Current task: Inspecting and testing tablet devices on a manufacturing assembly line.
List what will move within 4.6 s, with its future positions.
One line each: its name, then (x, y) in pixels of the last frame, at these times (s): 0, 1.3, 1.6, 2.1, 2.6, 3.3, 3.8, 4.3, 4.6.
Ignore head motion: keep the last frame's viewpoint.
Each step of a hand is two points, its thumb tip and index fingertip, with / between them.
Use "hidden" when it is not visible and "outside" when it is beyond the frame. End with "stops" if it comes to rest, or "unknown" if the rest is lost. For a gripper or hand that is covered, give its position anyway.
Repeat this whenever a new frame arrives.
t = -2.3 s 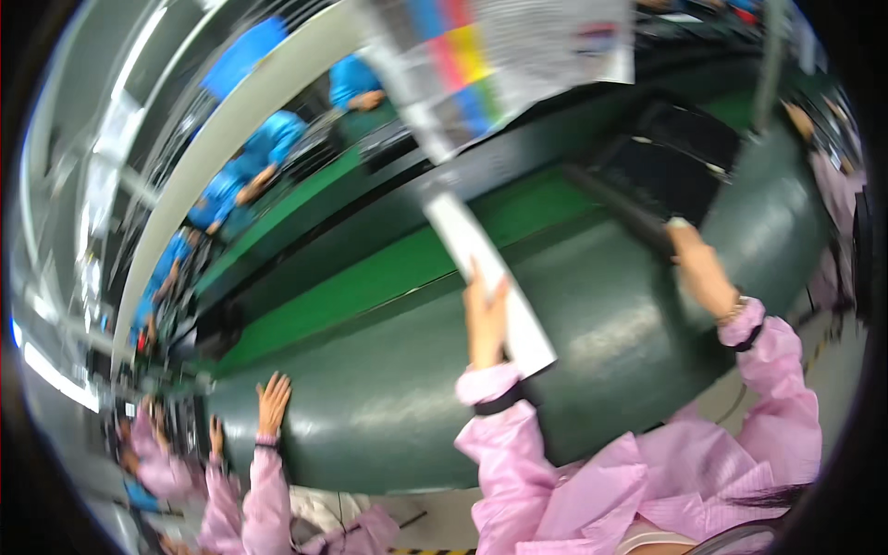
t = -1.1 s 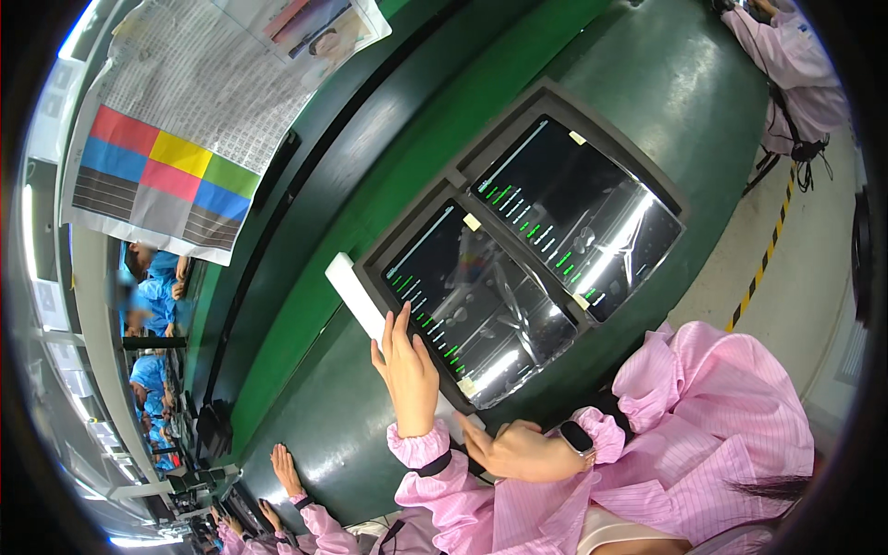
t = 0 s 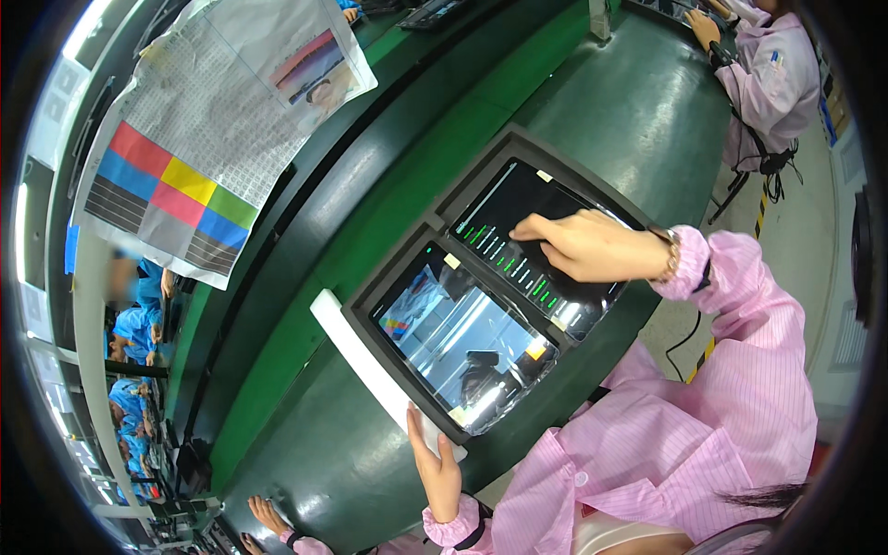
white foam strip: (382, 382) (508, 302) (510, 297) (595, 204) (607, 167) (607, 150) stops
left hand: (444, 434)/(406, 411) (481, 438)/(468, 431) (497, 428)/(482, 422) (589, 359)/(580, 350) (508, 385)/(494, 374) (413, 368)/(393, 355) (400, 416)/(383, 405) (427, 438)/(400, 427) (438, 420)/(415, 405)
right hand: (552, 247)/(527, 230) (585, 367)/(569, 364) (589, 358)/(572, 352) (668, 251)/(644, 215) (682, 221)/(662, 188) (613, 204)/(594, 183) (535, 237)/(502, 224) (505, 280)/(507, 273) (481, 267)/(480, 276)

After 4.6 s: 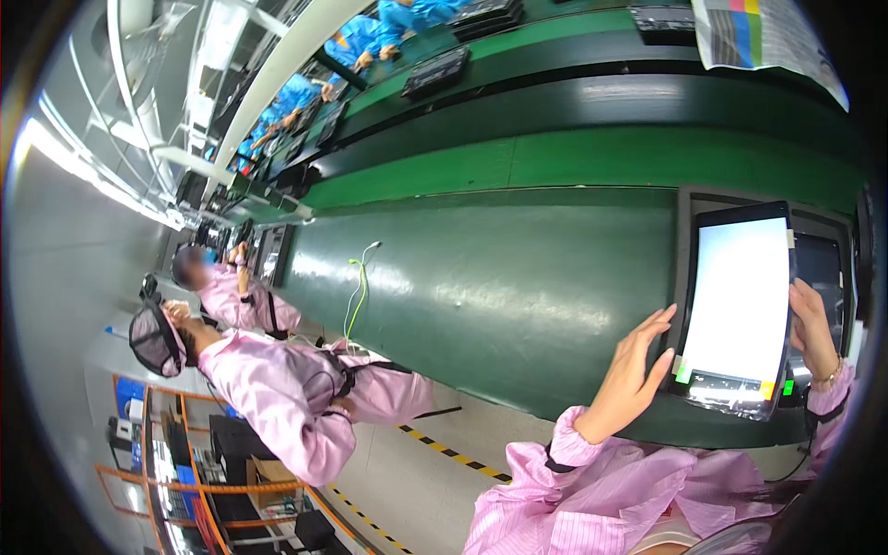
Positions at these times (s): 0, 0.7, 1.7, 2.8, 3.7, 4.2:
black tablet: (738, 308) (783, 328) (648, 194) (739, 124) (745, 87) (772, 165)
left hand: (667, 355)/(666, 323) (702, 368)/(703, 339) (634, 264)/(649, 246) (689, 229)/(668, 179) (730, 237)/(695, 147) (741, 156)/(715, 129)

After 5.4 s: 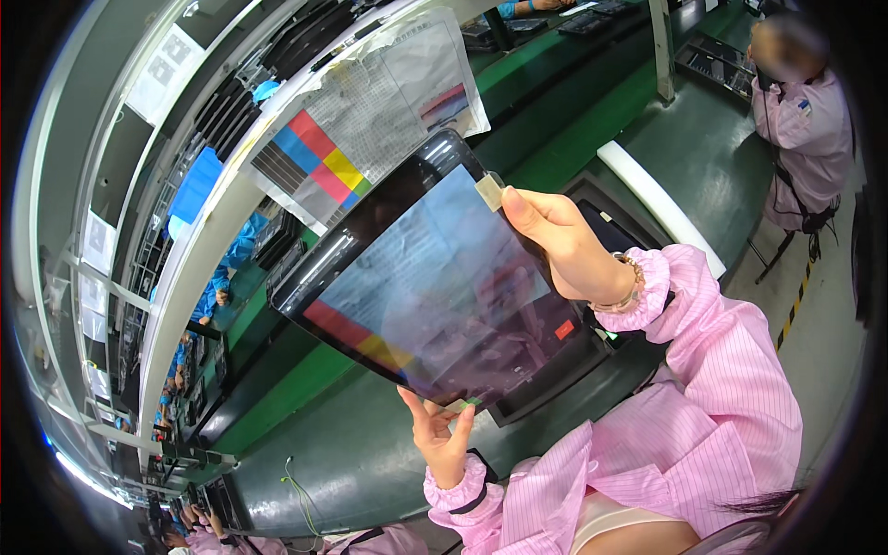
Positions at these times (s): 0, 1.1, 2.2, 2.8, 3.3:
black tablet: (437, 284) (436, 293) (513, 331) (520, 334) (520, 334)
black tablet: (610, 243) (610, 243) (610, 243) (606, 267) (591, 263)
left hand: (469, 408)/(389, 381) (469, 415)/(389, 390) (461, 381)/(464, 360) (447, 361)/(433, 343) (515, 355)/(496, 332)
right hand: (513, 190)/(472, 223) (511, 204)/(464, 225) (546, 173)/(526, 167) (630, 248)/(637, 236) (607, 238)/(625, 257)

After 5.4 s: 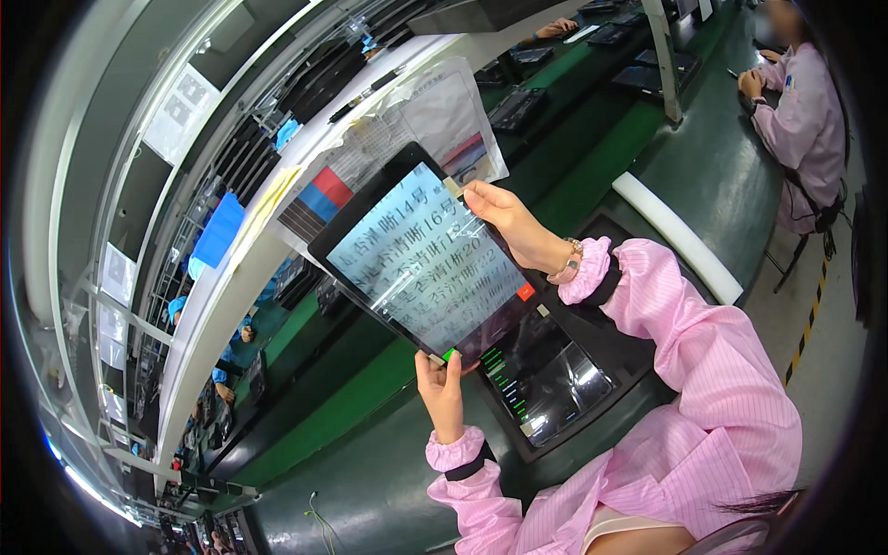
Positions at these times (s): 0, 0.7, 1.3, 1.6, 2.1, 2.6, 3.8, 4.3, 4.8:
black two-slot tray: (572, 340) (572, 340) (572, 340) (572, 340) (572, 340) (572, 340) (572, 340) (572, 340) (462, 394)
black tablet: (548, 382) (548, 382) (548, 382) (548, 382) (548, 382) (548, 382) (548, 382) (548, 382) (423, 419)
black tablet: (427, 261) (451, 297) (447, 289) (448, 300) (445, 303) (446, 304) (605, 337) (619, 297) (487, 370)
left hand: (456, 355)/(439, 343) (400, 336)/(382, 328) (476, 405)/(411, 386) (495, 421)/(410, 397) (496, 426)/(409, 401) (494, 426)/(410, 401) (564, 372)/(571, 353) (581, 325)/(594, 313) (466, 434)/(448, 424)
right hand: (468, 192)/(451, 208) (502, 225)/(490, 235) (519, 229)/(500, 241) (519, 235)/(503, 244) (519, 236)/(501, 251) (520, 237)/(500, 253) (675, 199)/(639, 193) (680, 276)/(674, 261) (531, 396)/(532, 355)

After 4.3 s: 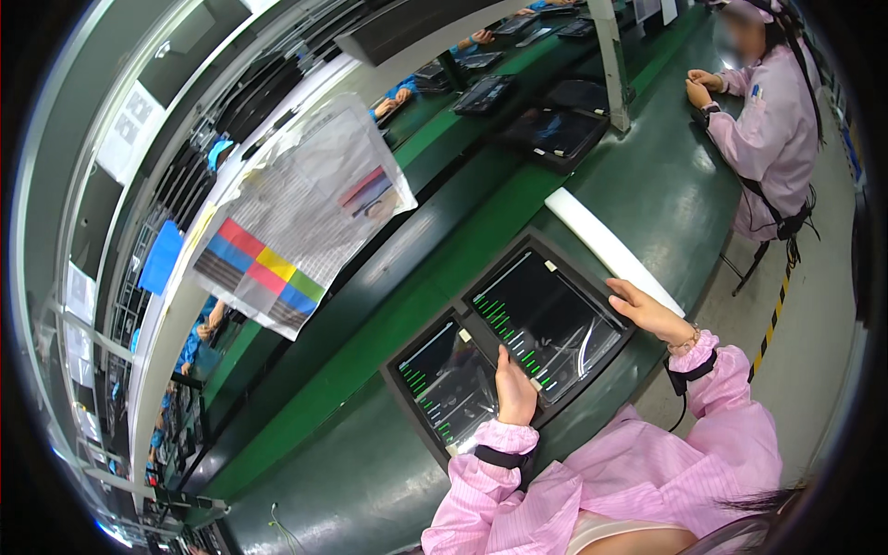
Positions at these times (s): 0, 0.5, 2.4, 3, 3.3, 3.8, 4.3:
white foam strip: (615, 253) (615, 253) (657, 243) (623, 228) (571, 262) (538, 266) (538, 266)
black two-slot tray: (504, 350) (386, 418) (314, 444) stops
black tablet: (451, 384) (349, 443) (290, 458) stops
black tablet: (548, 319) (416, 391) (332, 435) stops
black two-slot tray: (566, 119) (566, 119) (527, 149) (492, 308) (481, 363) stops
black tablet: (555, 133) (555, 133) (507, 161) (466, 356) (448, 404) stops
black tablet: (580, 97) (580, 97) (558, 121) (517, 264) (514, 328) stops
left hand: (506, 348)/(521, 335) (395, 453)/(379, 443) (506, 195)/(501, 191) (492, 440)/(487, 429) (446, 488)/(444, 481) (429, 427)/(405, 409) (419, 452)/(398, 437)
right hand: (612, 300)/(608, 282) (453, 420)/(458, 377) (672, 314)/(692, 284) (655, 280)/(664, 248) (629, 305)/(619, 282) (559, 326)/(540, 299) (513, 329)/(490, 315)

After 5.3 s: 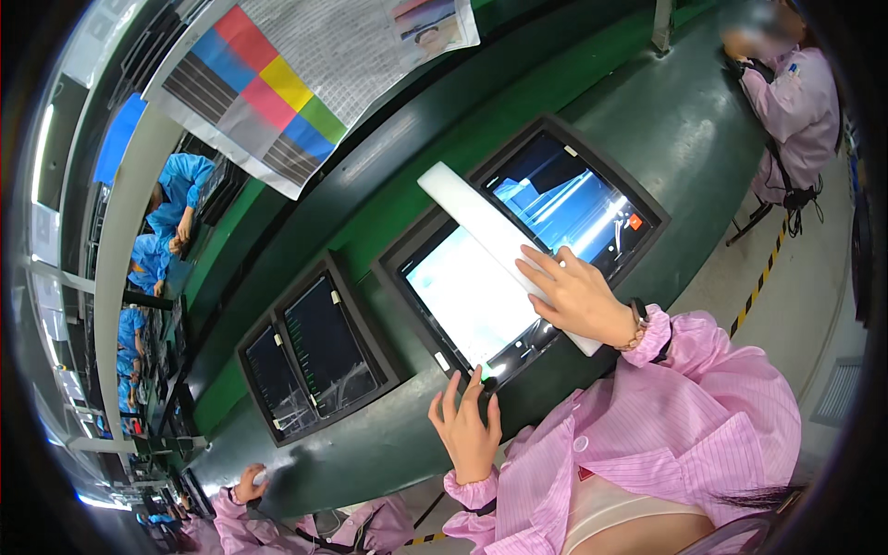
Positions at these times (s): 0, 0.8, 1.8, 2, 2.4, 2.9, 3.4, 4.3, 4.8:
white foam strip: (508, 251) (594, 162) (629, 145) stops
black tablet: (469, 298) (469, 298) (469, 298) (469, 298) (469, 298) (478, 298) (470, 279) (485, 314) (495, 326)
left hand: (490, 397)/(480, 383) (604, 312)/(591, 294) (439, 314)/(417, 295) (439, 326)/(414, 306) (449, 371)/(414, 352) (450, 411)/(409, 398) (443, 368)/(418, 343) (450, 375)/(444, 358) (454, 385)/(444, 361)
right hand: (537, 298)/(525, 262) (625, 212)/(614, 179) (620, 193)/(587, 162) (574, 202)/(537, 179) (547, 221)/(526, 199) (503, 223)/(509, 233) (525, 236)/(522, 254) (525, 187)/(495, 185) (540, 201)/(509, 205)

